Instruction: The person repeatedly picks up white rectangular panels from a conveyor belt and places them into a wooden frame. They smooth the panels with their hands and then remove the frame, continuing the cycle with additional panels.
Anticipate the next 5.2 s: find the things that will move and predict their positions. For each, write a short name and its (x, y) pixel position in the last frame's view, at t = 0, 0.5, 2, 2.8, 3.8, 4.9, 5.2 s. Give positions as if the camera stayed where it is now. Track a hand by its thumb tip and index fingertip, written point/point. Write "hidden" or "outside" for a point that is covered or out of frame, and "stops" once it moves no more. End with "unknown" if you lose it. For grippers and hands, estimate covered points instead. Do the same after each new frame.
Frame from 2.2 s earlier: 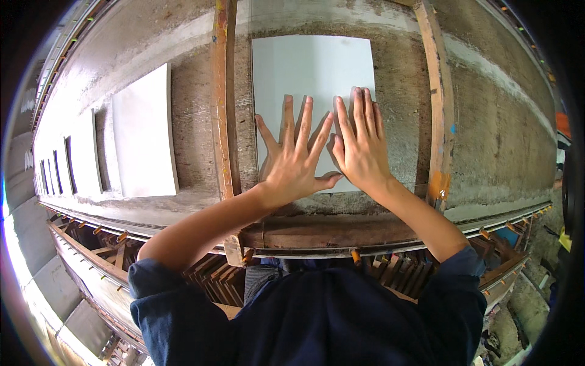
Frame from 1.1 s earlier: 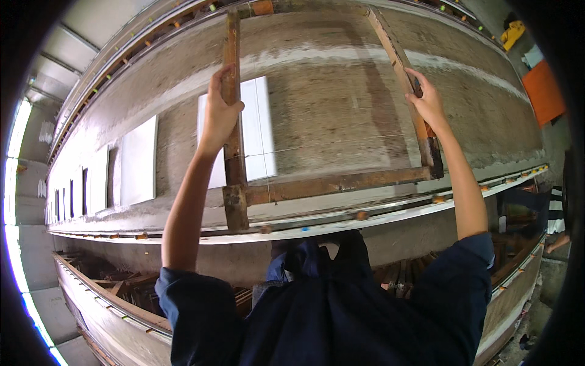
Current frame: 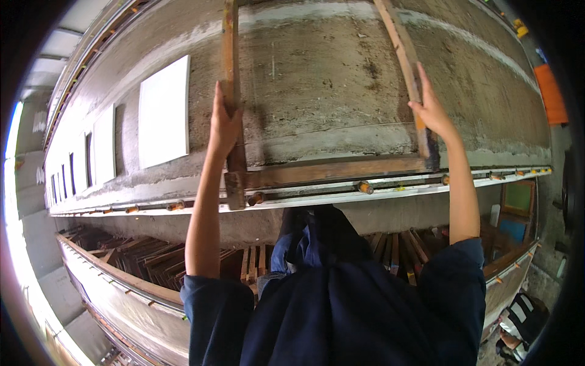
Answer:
rectangular wooden frame: (324, 78) (337, 80) (122, 93) stops
left hand: (238, 108)/(215, 80) (245, 115)/(223, 80) (145, 226)/(125, 223) (131, 246)/(122, 247) (79, 218)/(73, 217) (66, 207)/(63, 203) (62, 210)/(60, 206)
right hand: (408, 100)/(417, 64) (426, 115)/(418, 76) (143, 217)/(124, 208) (130, 223)/(126, 219) (75, 213)/(72, 214) (64, 203)/(63, 200) (63, 207)/(61, 205)

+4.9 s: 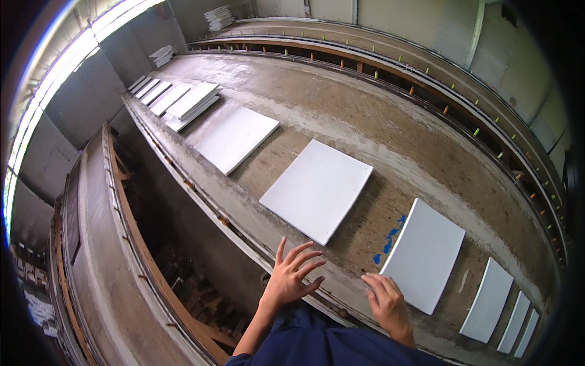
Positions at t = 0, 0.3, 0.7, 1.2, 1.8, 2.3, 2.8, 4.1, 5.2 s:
white rectangular panel: (194, 98) (194, 98) (194, 98) (194, 98) (194, 98) (192, 101) (190, 91) (293, 281) (446, 280)
left hand: (321, 278)/(326, 262) (251, 232)/(254, 217) (200, 198)/(200, 186) (183, 166)/(186, 156) (173, 136)/(175, 128) (177, 123)/(174, 111) (173, 114)/(174, 108) (271, 253)/(294, 230) (406, 288)/(408, 254)
right hand: (367, 292)/(365, 278) (283, 248)/(281, 236) (227, 210)/(227, 203) (231, 184)/(232, 179) (205, 145)/(204, 141) (202, 120)/(213, 112) (188, 106)/(206, 96) (281, 326)/(300, 337) (447, 316)/(462, 305)

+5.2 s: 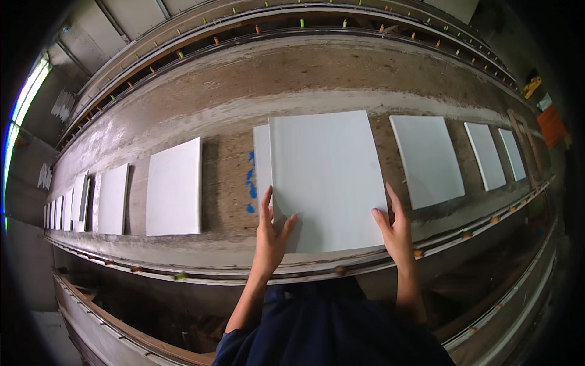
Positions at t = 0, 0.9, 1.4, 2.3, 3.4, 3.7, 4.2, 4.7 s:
white rectangular panel: (327, 181) (438, 172) (502, 165) (508, 156) (534, 155) (528, 151) (522, 152) (522, 156)
left hand: (294, 217)/(269, 186) (406, 206)/(391, 172) (486, 184)/(482, 160) (498, 180)/(492, 157) (528, 173)/(527, 156) (528, 168)/(527, 160) (523, 159)/(523, 154) (523, 160)/(522, 160)
right hand: (373, 210)/(386, 186) (451, 194)/(462, 170) (504, 182)/(508, 167) (511, 170)/(511, 155) (535, 158)/(532, 153) (535, 152)/(534, 146) (528, 149)/(525, 143) (527, 152)/(524, 146)

